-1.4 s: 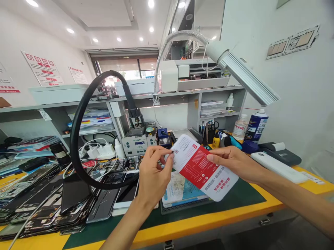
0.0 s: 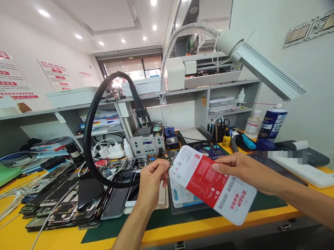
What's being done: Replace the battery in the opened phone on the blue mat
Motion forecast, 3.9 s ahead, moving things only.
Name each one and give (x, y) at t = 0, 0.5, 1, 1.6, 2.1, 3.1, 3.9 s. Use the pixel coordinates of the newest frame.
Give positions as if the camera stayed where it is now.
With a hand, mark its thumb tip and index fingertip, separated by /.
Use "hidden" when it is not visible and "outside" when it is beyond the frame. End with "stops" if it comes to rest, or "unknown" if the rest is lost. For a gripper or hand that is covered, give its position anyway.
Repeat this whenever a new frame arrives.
red and white battery box: (210, 184) (211, 183) (212, 183) (212, 182) (212, 176) (201, 158) (202, 158)
left hand: (166, 159)/(169, 167) (167, 172)/(167, 170) (173, 181)/(180, 175) (174, 172)/(178, 173) (157, 152)/(156, 156) (153, 131)/(151, 130) (156, 130)/(154, 128)
right hand: (213, 168)/(207, 173) (214, 168)/(207, 174) (216, 170)/(207, 174) (216, 168)/(206, 171) (214, 162)/(207, 166) (204, 146)/(202, 153) (207, 148)/(200, 152)

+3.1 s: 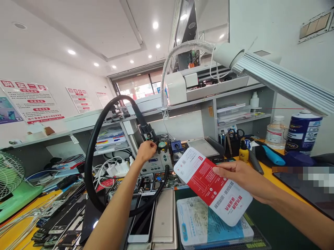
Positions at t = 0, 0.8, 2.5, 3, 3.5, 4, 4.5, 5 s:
red and white battery box: (210, 185) (212, 185) (234, 103) (233, 105) (233, 105) (232, 105) (298, 128) (298, 147)
left hand: (157, 147)/(156, 145) (160, 146)/(159, 144) (168, 160)/(170, 147) unknown
right hand: (213, 170)/(212, 177) (216, 172)/(210, 175) (224, 111)/(221, 107) (229, 110)/(227, 106) (228, 110)/(226, 106) (225, 112)/(223, 108) (265, 133)/(260, 125) outside/(307, 149)

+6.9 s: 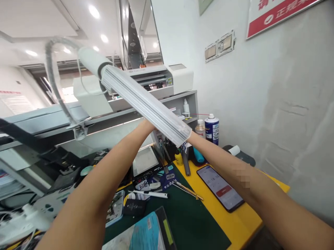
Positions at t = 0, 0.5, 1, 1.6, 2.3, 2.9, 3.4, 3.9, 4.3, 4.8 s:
left hand: (172, 131)/(167, 122) (136, 153)/(138, 159) outside outside outside outside outside outside outside outside

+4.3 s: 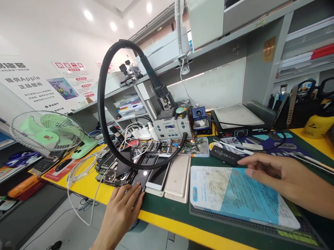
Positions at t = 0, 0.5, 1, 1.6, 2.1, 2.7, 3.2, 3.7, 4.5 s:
dark glossy smartphone: (142, 174) (143, 173) (144, 175) (142, 179) (140, 182) (138, 187) (136, 188) (137, 188) (139, 184)
left hand: (140, 193)/(145, 187) (140, 195)/(147, 190) (139, 201)/(147, 197) (136, 206)/(140, 199) (135, 208)/(133, 198) (135, 204)/(126, 194) (135, 207)/(123, 196) (136, 206)/(124, 195) (141, 197)/(130, 188)

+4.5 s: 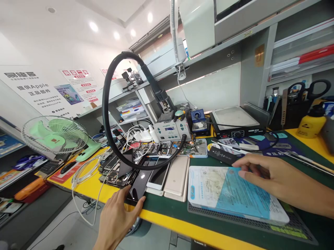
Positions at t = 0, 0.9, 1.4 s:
dark glossy smartphone: (140, 183) (139, 182) (135, 176)
left hand: (141, 196)/(132, 188) (139, 192)/(128, 186) (135, 179)/(129, 176)
right hand: (236, 172)/(233, 169) (238, 174)/(233, 168) (202, 214)/(201, 204)

